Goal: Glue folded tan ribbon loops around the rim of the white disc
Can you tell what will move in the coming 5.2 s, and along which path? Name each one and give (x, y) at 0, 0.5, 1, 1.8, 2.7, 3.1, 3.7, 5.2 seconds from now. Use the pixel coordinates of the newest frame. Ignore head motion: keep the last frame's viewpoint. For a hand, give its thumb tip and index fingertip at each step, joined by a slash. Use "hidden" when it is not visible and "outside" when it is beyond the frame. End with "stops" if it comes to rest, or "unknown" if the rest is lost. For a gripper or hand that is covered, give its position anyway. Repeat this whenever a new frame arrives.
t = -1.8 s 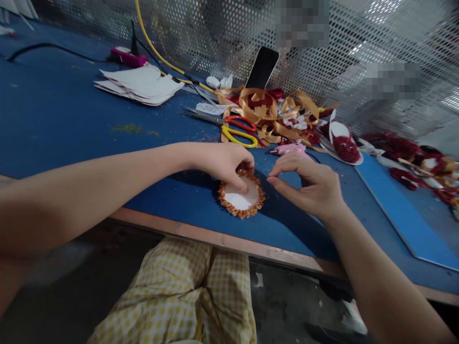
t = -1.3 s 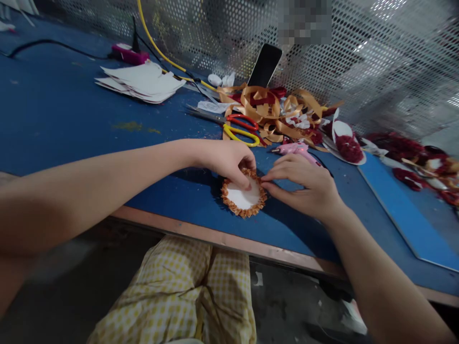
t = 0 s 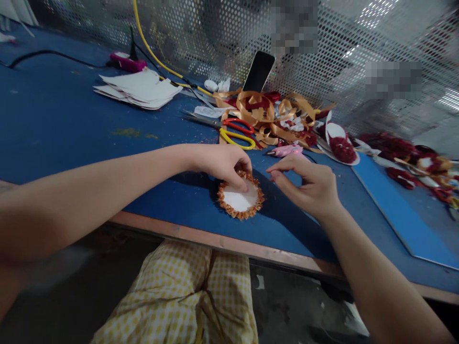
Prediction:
white disc with tan ribbon rim: (241, 196) (244, 188) (233, 191) stops
pink glue gun: (288, 151) (288, 151) (289, 153) (314, 139) (307, 141) (288, 148) (285, 149) (290, 153)
small tan ribbon piece: hidden hidden hidden (262, 144) (258, 165) stops
left hand: (245, 193)/(246, 182) (255, 186)/(251, 168) (266, 168)/(249, 162) (266, 140)/(254, 140) (254, 167)/(250, 164) (249, 157)/(251, 164) stops
right hand: (273, 173)/(267, 175) (263, 188)/(264, 186) (286, 158)/(298, 163) (312, 149)/(322, 157) (301, 154)/(309, 157) (288, 163)/(297, 163) (288, 163)/(291, 161) (296, 156)/(295, 149)

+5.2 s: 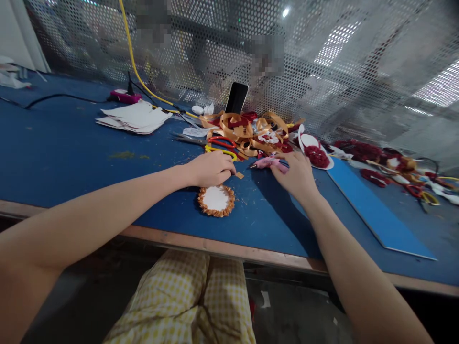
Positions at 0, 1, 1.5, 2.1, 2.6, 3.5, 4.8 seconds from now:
left hand: (230, 171)/(234, 177) (230, 171)/(236, 173) (239, 177)/(236, 175) (240, 174)/(232, 174) (239, 172)/(234, 174) (237, 171)/(238, 175) (245, 167)/(242, 170)
right hand: (273, 166)/(272, 159) (251, 177)/(242, 178) (251, 178)/(241, 179) (252, 178)/(242, 180) (251, 178)/(240, 179) (255, 173)/(244, 173) (250, 172)/(248, 169)

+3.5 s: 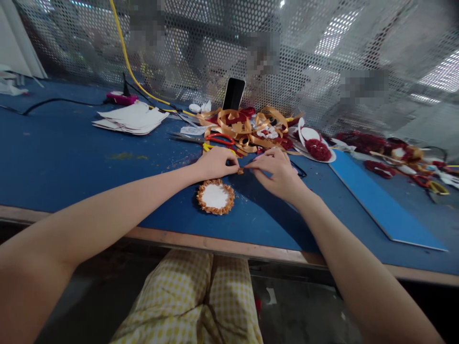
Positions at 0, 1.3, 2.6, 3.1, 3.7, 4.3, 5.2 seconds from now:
small tan ribbon piece: (241, 170) (245, 165) (248, 164) (251, 163) (251, 163) (250, 164) (248, 168)
left hand: (236, 168)/(237, 172) (243, 163)/(241, 166) (247, 167)/(243, 160) (248, 171)/(249, 165) (253, 172)/(251, 166) (249, 169)/(250, 167) (242, 169)/(247, 172)
right hand: (254, 169)/(243, 169) (249, 168)/(247, 165) (250, 167)/(248, 168) (255, 164)/(253, 168) (254, 165)/(253, 170) stops

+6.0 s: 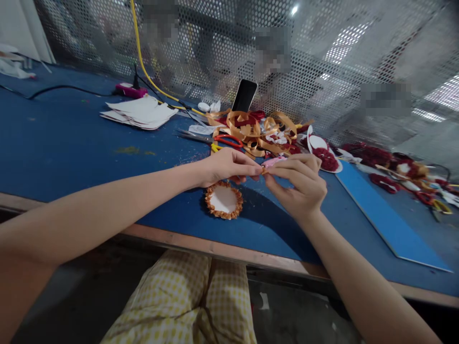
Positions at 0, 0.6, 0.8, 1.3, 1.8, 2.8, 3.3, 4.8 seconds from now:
red and yellow scissors: (213, 141) (213, 141) (213, 141) (213, 141) (213, 141) (245, 129) (264, 121) (279, 170)
small tan ribbon piece: (263, 170) (262, 173) (267, 170) (260, 163) (254, 166) (252, 163) (255, 159) (248, 159)
left hand: (269, 178)/(261, 176) (266, 177)/(257, 177) (269, 173)/(261, 172) (265, 164)/(257, 169) (257, 166)/(248, 171) (257, 163)/(246, 169) (257, 158)/(244, 166) (253, 162)/(241, 170)
right hand: (264, 171)/(264, 174) (262, 172)/(264, 176) (265, 171)/(269, 177) (280, 169)/(268, 169) (284, 161)/(274, 167) unknown

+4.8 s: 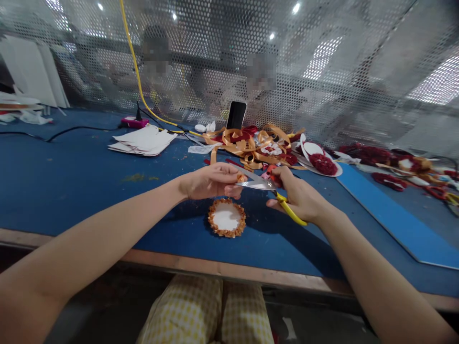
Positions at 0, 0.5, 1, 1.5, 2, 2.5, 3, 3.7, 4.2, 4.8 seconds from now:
red and yellow scissors: (271, 186) (268, 190) (268, 193) (272, 176) (279, 170) (270, 181) (267, 181) (269, 181) (276, 167) (216, 150)
small tan ribbon piece: (242, 178) (241, 181) (238, 181) (243, 170) (242, 165) (237, 169) (235, 168) (235, 168) (243, 164) (242, 180)
left hand: (247, 180)/(237, 188) (245, 183)/(235, 193) (241, 184)/(237, 193) (245, 173)/(234, 179) (245, 165)/(235, 174) (237, 168)/(233, 174) (239, 174)/(231, 177) (240, 166)/(232, 173) (244, 164)/(236, 172) (246, 179)/(238, 181)
right hand: (261, 203)/(267, 177) (259, 206)/(263, 185) (258, 208)/(267, 192) (257, 189)/(281, 181) (265, 182)/(280, 169) (256, 194)/(271, 175) (252, 195)/(270, 178) (254, 190)/(276, 179) (262, 174)/(283, 168) (223, 158)/(226, 157)

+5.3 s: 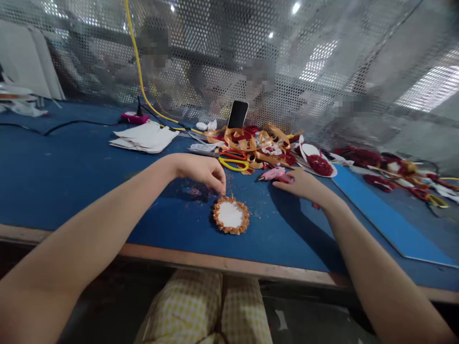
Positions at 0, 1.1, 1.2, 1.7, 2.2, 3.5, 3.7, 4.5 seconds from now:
pink glue gun: (275, 174) (260, 178) (260, 178) (260, 178) (260, 177) (260, 177) (260, 178) (275, 172)
small tan ribbon piece: (223, 194) (227, 209) (227, 210) (227, 209) (226, 209) (226, 210) (226, 209) (247, 192)
left hand: (224, 192)/(224, 195) (226, 212)/(224, 211) (225, 212)/(224, 210) (228, 212)/(222, 211) (229, 210)/(222, 212) (228, 212)/(222, 212) (226, 210)/(224, 205) (253, 196)/(244, 196)
right hand: (276, 180)/(292, 186) (263, 188)/(269, 181) (263, 188)/(269, 182) (260, 188)/(268, 182) (263, 188)/(269, 181) (264, 184)/(270, 184) (266, 181)/(266, 178) (277, 172)/(279, 164)

